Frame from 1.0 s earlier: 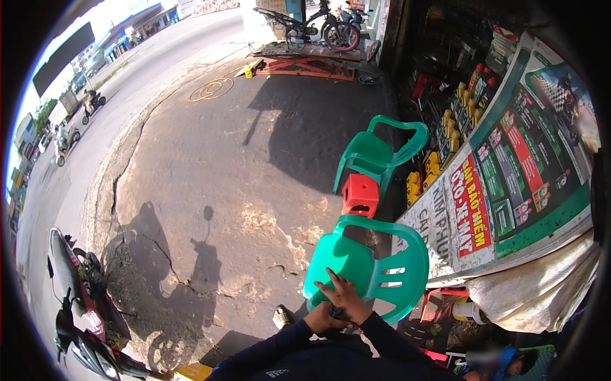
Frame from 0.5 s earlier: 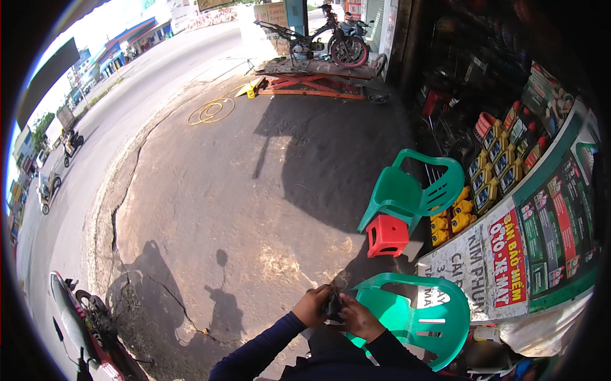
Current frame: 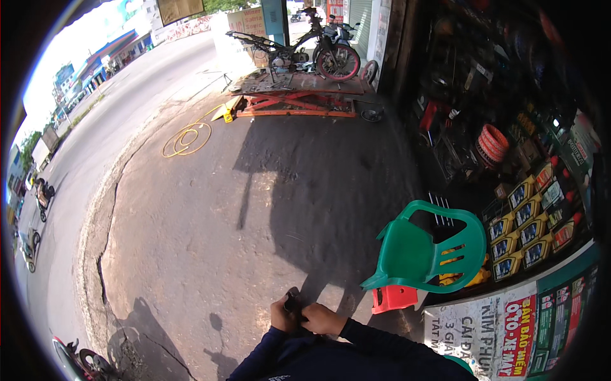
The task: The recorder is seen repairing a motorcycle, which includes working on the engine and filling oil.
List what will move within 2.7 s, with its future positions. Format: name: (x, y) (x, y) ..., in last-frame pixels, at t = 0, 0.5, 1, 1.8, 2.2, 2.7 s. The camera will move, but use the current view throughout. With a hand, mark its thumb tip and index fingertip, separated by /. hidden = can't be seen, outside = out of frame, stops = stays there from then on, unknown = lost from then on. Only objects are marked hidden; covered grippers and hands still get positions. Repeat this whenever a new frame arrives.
dark gray rag: (294, 304) (346, 159) (371, 105) (408, 80) (420, 74) hidden
left hand: (299, 298)/(296, 303) (342, 165)/(342, 158) (370, 108)/(371, 110) (406, 81)/(406, 81) (412, 65)/(413, 66) (411, 35)/(410, 36)
right hand: (303, 324)/(308, 320) (338, 170)/(334, 170) (374, 99)/(371, 101) (410, 79)/(409, 81) (425, 72)/(423, 74) (438, 49)/(440, 53)

